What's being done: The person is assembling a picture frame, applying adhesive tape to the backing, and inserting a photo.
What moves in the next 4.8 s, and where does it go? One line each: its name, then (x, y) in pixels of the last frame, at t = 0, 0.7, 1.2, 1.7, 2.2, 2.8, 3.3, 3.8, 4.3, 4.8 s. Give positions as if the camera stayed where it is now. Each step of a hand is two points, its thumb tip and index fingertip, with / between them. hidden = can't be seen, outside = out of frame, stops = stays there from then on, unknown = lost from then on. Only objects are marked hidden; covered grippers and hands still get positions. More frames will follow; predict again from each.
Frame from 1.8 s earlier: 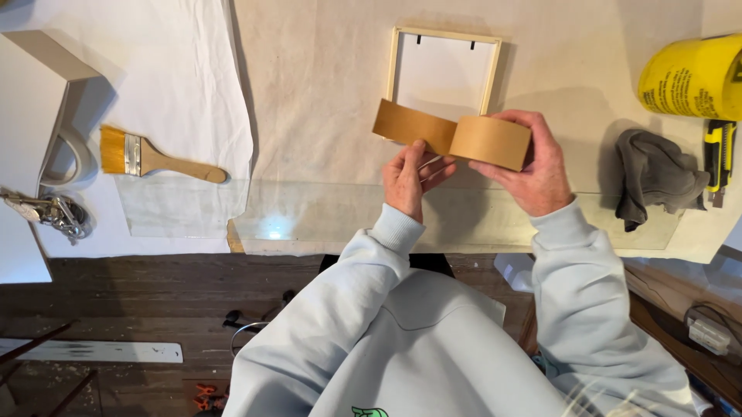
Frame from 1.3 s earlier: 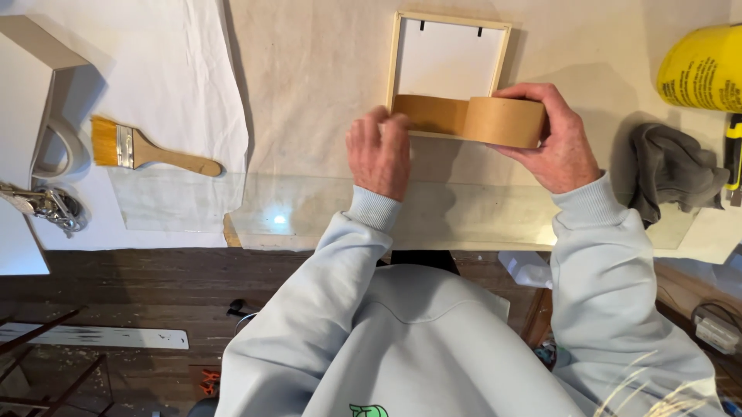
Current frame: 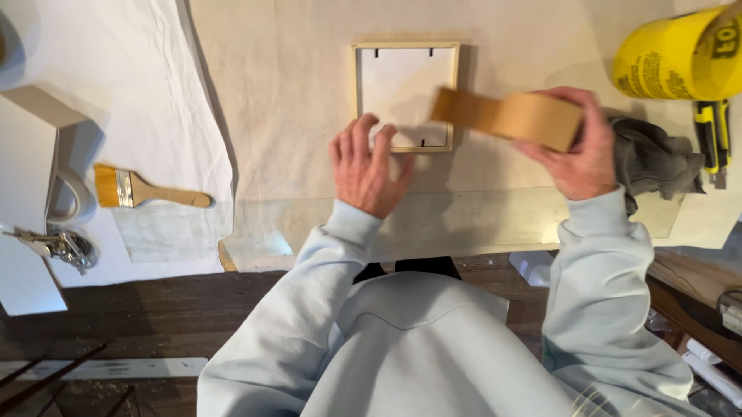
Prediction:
small wooden picture frame: (405, 97) (397, 89) (403, 108) (385, 103) (426, 77) (427, 86) (428, 85) (419, 86) stops
roll of brown paper tape: (541, 119) (580, 134) (586, 138) (591, 140) (606, 150) (596, 154) (576, 143) (574, 142) (565, 141) (567, 141)
left hand: (408, 153)/(394, 127) (373, 117)/(387, 74) (338, 129)/(379, 92) (309, 117)/(363, 74) (414, 147)/(453, 71) (399, 139)/(445, 93) (418, 150)/(450, 92) (471, 141)/(449, 103) (448, 119)/(438, 96) (445, 122)/(433, 94)
right hand: (515, 145)/(549, 96) (553, 153)/(600, 117) (563, 156)/(606, 119) (565, 159)/(609, 120) (578, 168)/(625, 131) (561, 171)/(611, 130) (546, 164)/(589, 119) (540, 161)/(581, 119) (533, 163)/(572, 120) (536, 159)/(574, 116)

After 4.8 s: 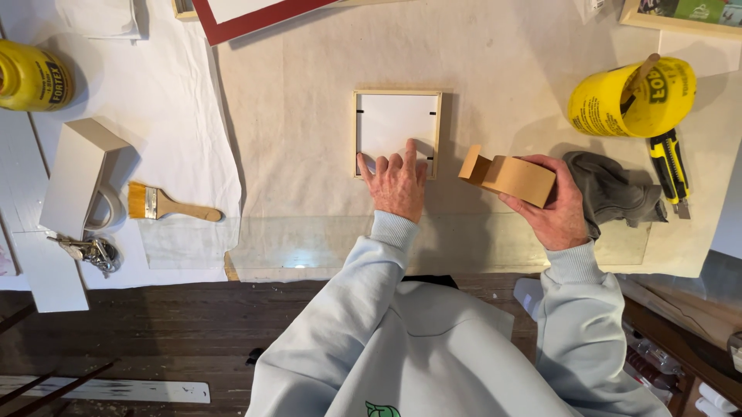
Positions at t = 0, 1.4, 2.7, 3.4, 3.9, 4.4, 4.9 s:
small wooden picture frame: (398, 133) (398, 133) (398, 133) (398, 133) (394, 138) (408, 141) (412, 148)
roll of brown paper tape: (521, 181) (521, 177) (520, 175) (521, 175) (522, 173) (529, 180) (476, 180)
left hand: (423, 164)/(410, 141) (420, 169)/(407, 138) (418, 170)/(402, 137) (414, 156)/(389, 119) (443, 160)/(376, 112) (399, 191)/(437, 126) (422, 211)/(435, 198)
right hand: (496, 196)/(525, 160) (496, 195)/(525, 159) (494, 192)/(524, 154) (498, 193)/(525, 154) (499, 192)/(527, 153) (503, 200)/(532, 159) (470, 198)/(473, 156)

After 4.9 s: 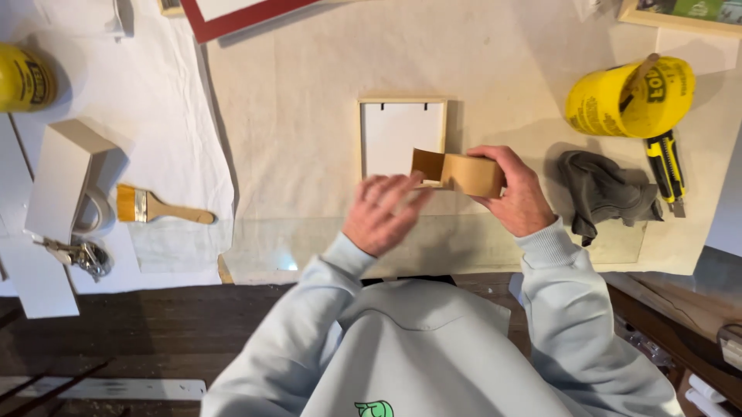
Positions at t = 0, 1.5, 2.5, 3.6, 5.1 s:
roll of brown paper tape: (473, 175) (466, 171) (466, 172) (466, 172) (534, 168)
left hand: (418, 206)/(431, 193) (388, 190)/(392, 175) (385, 188)/(391, 176) (385, 187)/(390, 176) (392, 179)/(393, 170)
right hand: (466, 194)/(470, 151) (455, 190)/(465, 149) (454, 189)/(464, 148) (454, 190)/(465, 148) (447, 172)/(446, 164)

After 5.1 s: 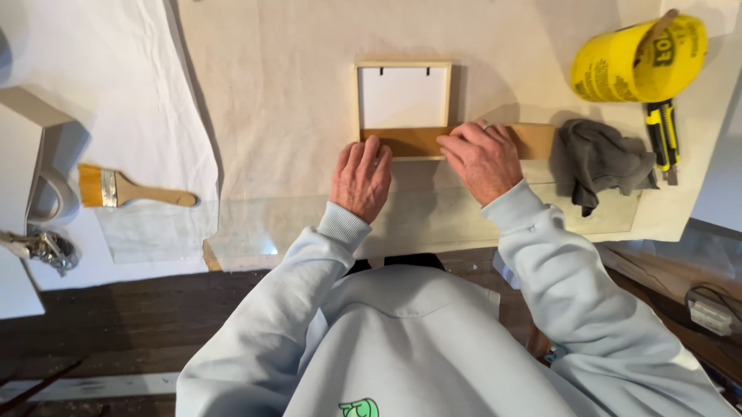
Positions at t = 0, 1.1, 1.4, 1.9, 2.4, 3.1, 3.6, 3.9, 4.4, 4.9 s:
roll of brown paper tape: (529, 140) (529, 140) (529, 140) (529, 140) (529, 140) (503, 127) (501, 118) stops
left hand: (384, 156)/(385, 147) (385, 154)/(384, 146) (386, 155)/(384, 146) (384, 157)/(383, 143) (390, 142)/(384, 137) (424, 192)/(422, 176) (466, 205)/(461, 191) (480, 191)/(469, 173) (478, 174)/(471, 169) (487, 171)/(497, 166)
right hand: (441, 147)/(439, 140) (442, 128)/(442, 125) (441, 150)/(442, 148) (443, 146)/(444, 142) (438, 146)/(441, 141) (503, 136)/(528, 98) (488, 208)/(502, 183) (497, 186)/(504, 179) (495, 171)/(500, 166) (508, 178)/(511, 171)

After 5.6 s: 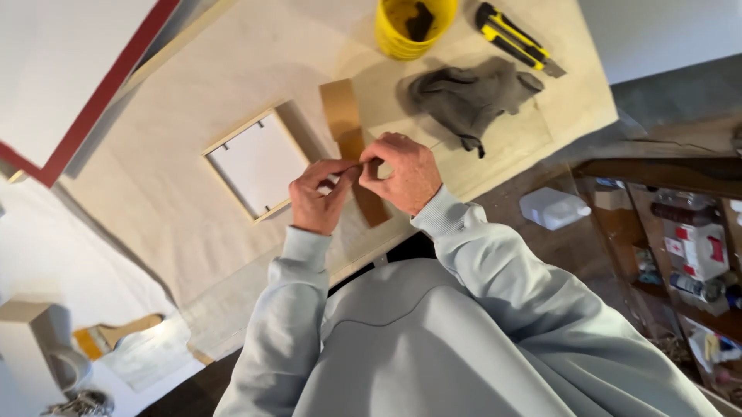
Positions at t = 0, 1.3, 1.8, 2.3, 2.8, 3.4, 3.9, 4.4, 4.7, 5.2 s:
black and yellow utility knife: (514, 38) (444, 126) (429, 117) (466, 96) (434, 119) (415, 120) (435, 119) (420, 127) (404, 116) (413, 116)
left hand: (356, 172)/(354, 165) (352, 164)/(349, 154) (366, 167)/(359, 158) (364, 174)/(353, 164) (368, 178)/(358, 158) (369, 180)/(361, 163) (367, 186)/(358, 162) (365, 187)/(353, 160) (370, 183)/(360, 159) (367, 176)/(359, 165)
right hand: (366, 164)/(365, 161) (421, 140)/(422, 133) (408, 128)/(407, 119) (451, 101)/(447, 92) (414, 137)/(417, 124) (395, 140)/(398, 129) (412, 140)/(414, 131) (398, 152)/(401, 140) (380, 142)/(383, 131) (391, 133)/(393, 125)

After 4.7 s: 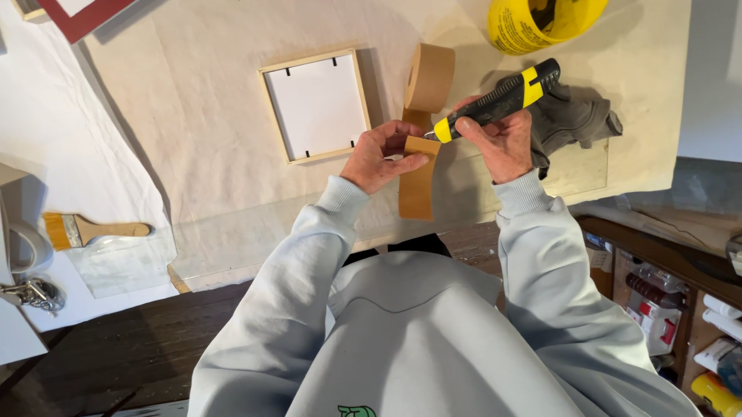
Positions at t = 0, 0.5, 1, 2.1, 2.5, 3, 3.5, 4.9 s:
black and yellow utility knife: (495, 101) (499, 105) (495, 106) (636, 39) stops
strip of brown paper tape: hidden hidden hidden (420, 154) (440, 188) (431, 266) (355, 222) (285, 219)
dark-bristled brush with wooden handle: (544, 14) (544, 14) (544, 14) (544, 14) (544, 14) (544, 14) (544, 14) (494, 3)
left hand: (424, 160)/(420, 132) (421, 153)/(413, 139) (426, 154)/(419, 140) (414, 129)/(385, 119) (434, 157)/(427, 136) (392, 224)/(404, 221) (309, 224)/(316, 223) (489, 82)/(459, 7)
right hand: (455, 121)/(461, 111) (466, 115)/(470, 108) (458, 118)/(465, 109) (631, 48)/(656, 31) (505, 142)/(499, 127) (412, 231)/(417, 216) (393, 210)/(392, 188) outside

